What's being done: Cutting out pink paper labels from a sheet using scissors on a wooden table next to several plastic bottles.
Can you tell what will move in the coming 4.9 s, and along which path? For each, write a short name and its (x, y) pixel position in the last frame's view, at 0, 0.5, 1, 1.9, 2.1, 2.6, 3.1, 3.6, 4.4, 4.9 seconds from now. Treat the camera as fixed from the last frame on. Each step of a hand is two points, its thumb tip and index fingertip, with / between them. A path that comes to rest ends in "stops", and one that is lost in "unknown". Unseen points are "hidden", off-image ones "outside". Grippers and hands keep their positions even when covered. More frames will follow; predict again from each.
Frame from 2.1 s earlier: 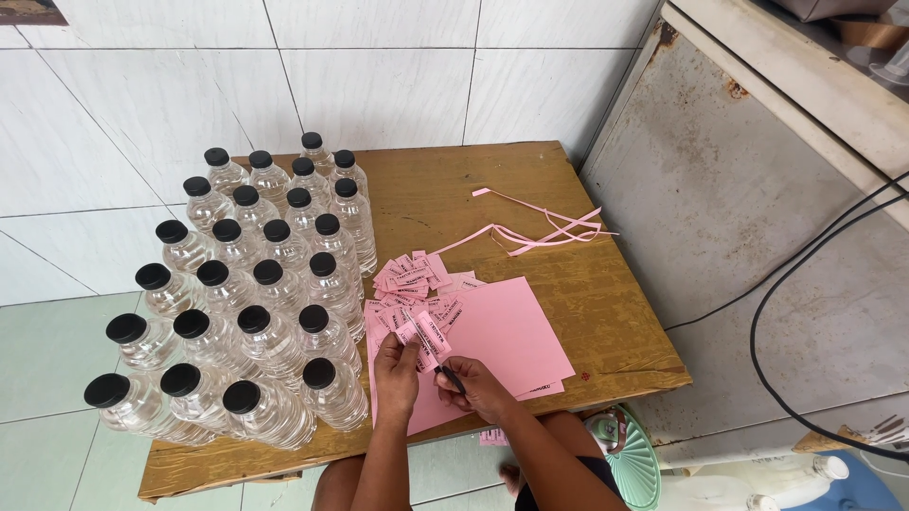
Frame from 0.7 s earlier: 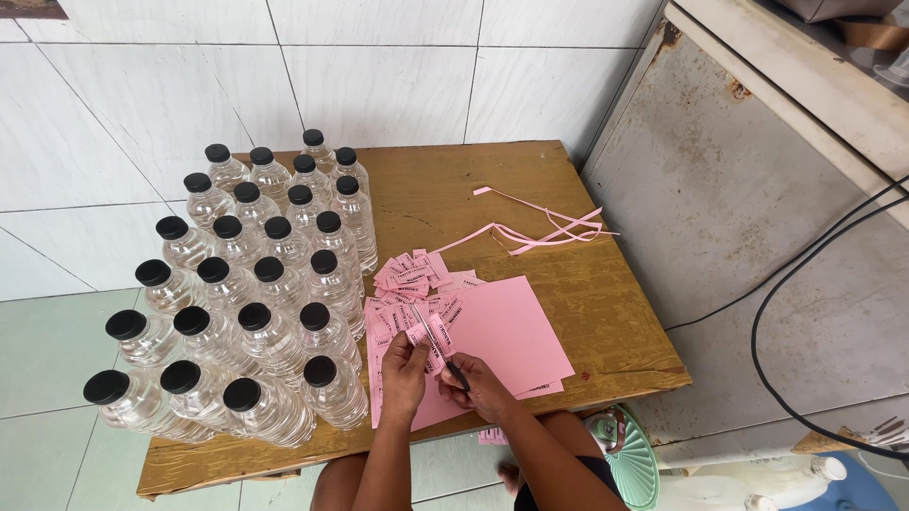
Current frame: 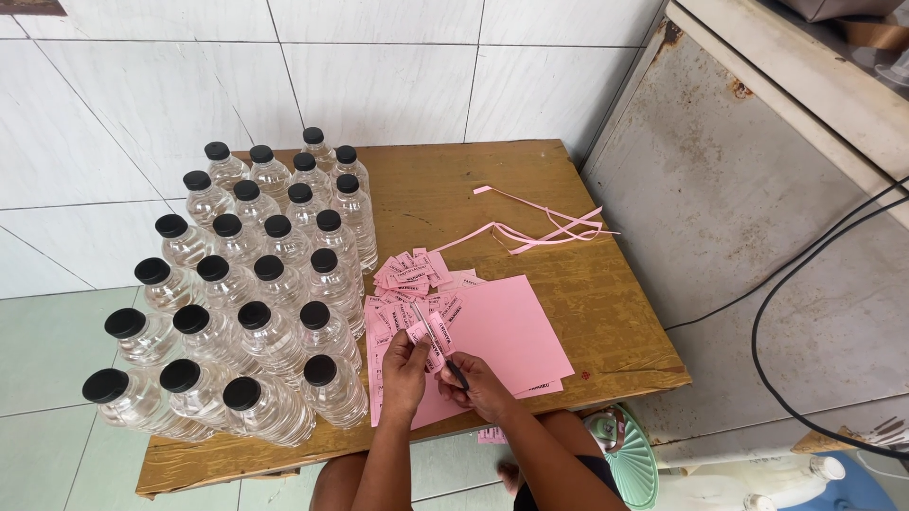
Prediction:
black-handled scissors: (442, 355) (441, 355) (441, 355) (454, 337) (470, 327) (445, 339) (442, 346) (490, 323) (492, 345) (487, 343)
small pink label pieces: (429, 336) (428, 336) (428, 337) (395, 328) (400, 330) hidden hidden hidden hidden hidden
stack of pink paper sheets: (484, 343) (484, 343) (484, 343) (484, 343) (484, 343) (484, 343) (473, 357) (469, 368) (451, 376) (458, 366)
left hand: (426, 338)/(419, 353) (426, 338)/(417, 355) (425, 338)/(418, 353) (406, 336)/(398, 355) (405, 348)/(377, 328) (434, 372)/(411, 347) (442, 372)/(412, 344) (444, 376)/(414, 350) (434, 369)/(413, 346) (422, 348)/(379, 322)
right hand: (440, 367)/(438, 373) (439, 367)/(436, 372) (439, 368)/(435, 372) (447, 348)/(449, 359) (455, 341)/(461, 344) (455, 358)/(455, 349) (452, 365)/(453, 354) (492, 345)/(499, 340) (507, 359)/(512, 344) (503, 358)/(509, 342)

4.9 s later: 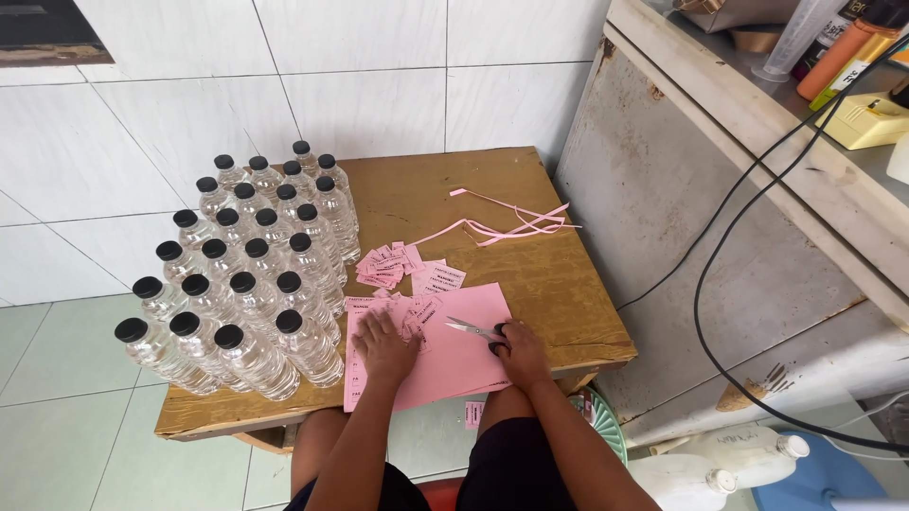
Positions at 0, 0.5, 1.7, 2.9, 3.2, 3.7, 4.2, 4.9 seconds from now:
black-handled scissors: (481, 332) (484, 330) (480, 331) (528, 295) (488, 307) (495, 314) (503, 312) (494, 309)
strip of pink printed labels: (438, 280) (438, 280) (452, 256) (427, 316) (425, 321) (424, 332) (441, 384) (432, 341)
left hand: (421, 335)/(383, 312) (432, 323)/(422, 315) (439, 269)/(435, 265) (404, 312)/(398, 311) (408, 315)/(403, 313) (434, 340)/(402, 319) (442, 364)/(433, 362) (390, 353)/(384, 362)
right hand: (496, 345)/(501, 331) (499, 344)/(505, 328) (498, 345)/(502, 330) (508, 312)/(519, 313) (465, 326)/(476, 319) (470, 328)/(484, 318) (475, 326)/(490, 313) (477, 335)/(489, 323)

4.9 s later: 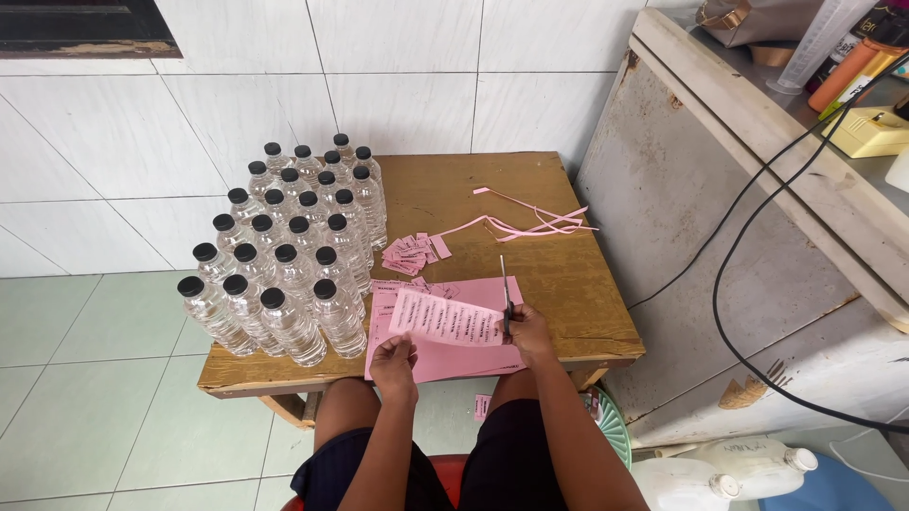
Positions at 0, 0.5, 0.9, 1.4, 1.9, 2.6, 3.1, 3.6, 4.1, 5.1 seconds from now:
black-handled scissors: (507, 299) (599, 298) (607, 299) (539, 298) (582, 299) (533, 292) (537, 295) (511, 302) (521, 296) (520, 284)
strip of pink printed labels: (447, 319) (547, 289) (555, 289) (497, 314) hidden hidden hidden hidden hidden hidden
stack of pink paper sheets: (449, 343) (453, 331) (452, 327) (433, 313) (445, 324) (443, 324) (440, 321) (432, 310) (440, 319) (440, 314)
left hand: (407, 334)/(402, 341) (470, 382)/(469, 355) (464, 357)/(464, 353) (433, 338)/(435, 339) (456, 352)/(452, 344) (456, 355)/(451, 356) (444, 339)/(442, 344) (425, 334)/(421, 332) (450, 346)/(454, 336) (434, 355)/(444, 338)
right hand: (489, 323)/(502, 313) (585, 312)/(593, 316) (593, 313)/(600, 315) (529, 320)/(534, 315) (562, 304)/(566, 309) (516, 298)/(527, 306) (513, 304)/(526, 315) (504, 325)/(510, 319) (507, 317)/(514, 311) (502, 309)/(512, 297)

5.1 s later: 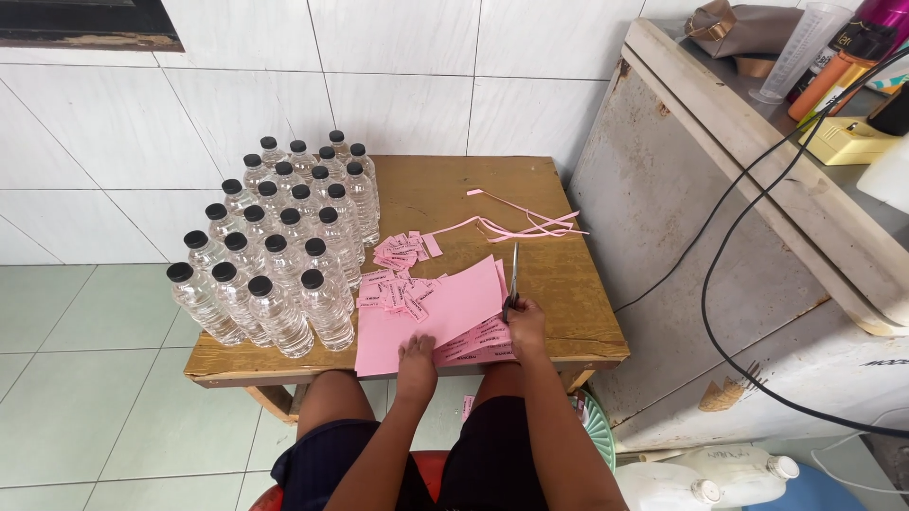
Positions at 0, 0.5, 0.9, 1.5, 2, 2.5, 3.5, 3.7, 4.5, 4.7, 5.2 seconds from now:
black-handled scissors: (513, 287) (564, 260) (632, 250) (621, 248) (553, 263) (558, 277) (518, 307) (451, 323) (455, 321) (446, 318) (417, 335)
stack of pink paper sheets: (432, 314) (432, 315) (435, 324) (426, 344) stops
full pink printed label sheet: (476, 336) (511, 289) (560, 261) (500, 276) (470, 285) (448, 288) (436, 295) (440, 305) stops
left hand: (425, 355)/(435, 339) (425, 358)/(436, 341) (441, 367)/(439, 349) (418, 311)/(422, 316) (403, 323)/(400, 316) (395, 335)/(388, 329) (394, 337)/(388, 332) (393, 339)/(390, 331) (399, 343)/(364, 343) (422, 339)/(398, 322) (419, 345)/(426, 338)
right hand: (494, 311)/(504, 300) (539, 282)/(552, 270) (603, 263)/(623, 264) (571, 264)/(585, 255) (542, 285)/(550, 278) (541, 289)/(548, 292) (512, 315)/(511, 315) (454, 341)/(454, 331) (432, 343)/(456, 334) (435, 343)/(450, 331) (428, 375)/(428, 346)

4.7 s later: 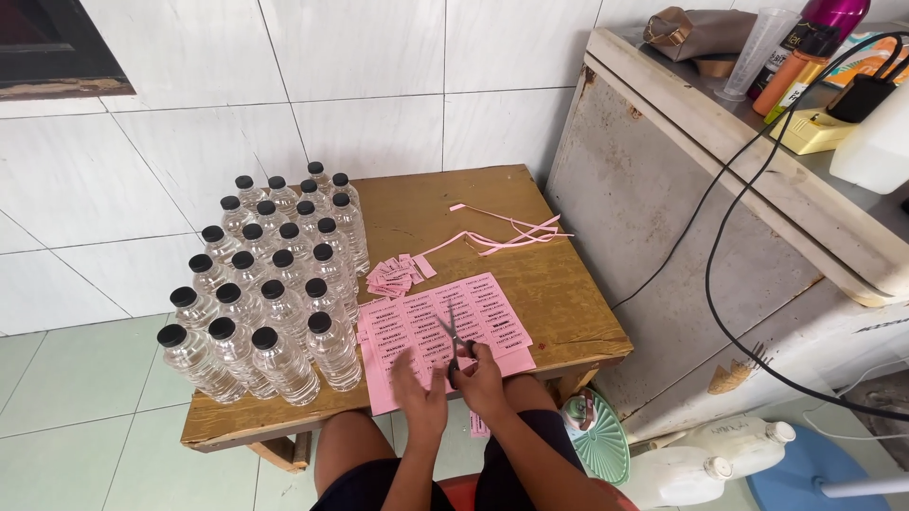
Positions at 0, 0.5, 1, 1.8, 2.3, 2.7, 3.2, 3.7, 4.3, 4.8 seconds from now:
black-handled scissors: (454, 338) (428, 359) (428, 361) (432, 351) (460, 340) (454, 345) (462, 344) (518, 336) (464, 344) (481, 342)
full pink printed label sheet: (445, 329) (445, 329) (445, 329) (445, 329) (443, 328) (442, 327) (440, 321) (434, 323) (417, 324) (412, 331)
left hand: (438, 363)/(409, 349) (432, 369)/(438, 361) (436, 367)/(440, 358) (439, 354)/(442, 345) (398, 364)/(372, 364) (398, 362)/(364, 365) (436, 357)/(423, 358) (421, 356)/(424, 356) (420, 358)/(403, 354) (415, 364)/(406, 363)
right hand: (447, 364)/(459, 350) (447, 399)/(440, 369) (451, 380)/(443, 368) (443, 381)/(443, 353) (450, 362)/(460, 351) (443, 376)/(453, 356) (449, 362)/(457, 350) (496, 339)/(512, 335) (445, 366)/(462, 349) (459, 358)/(474, 346)

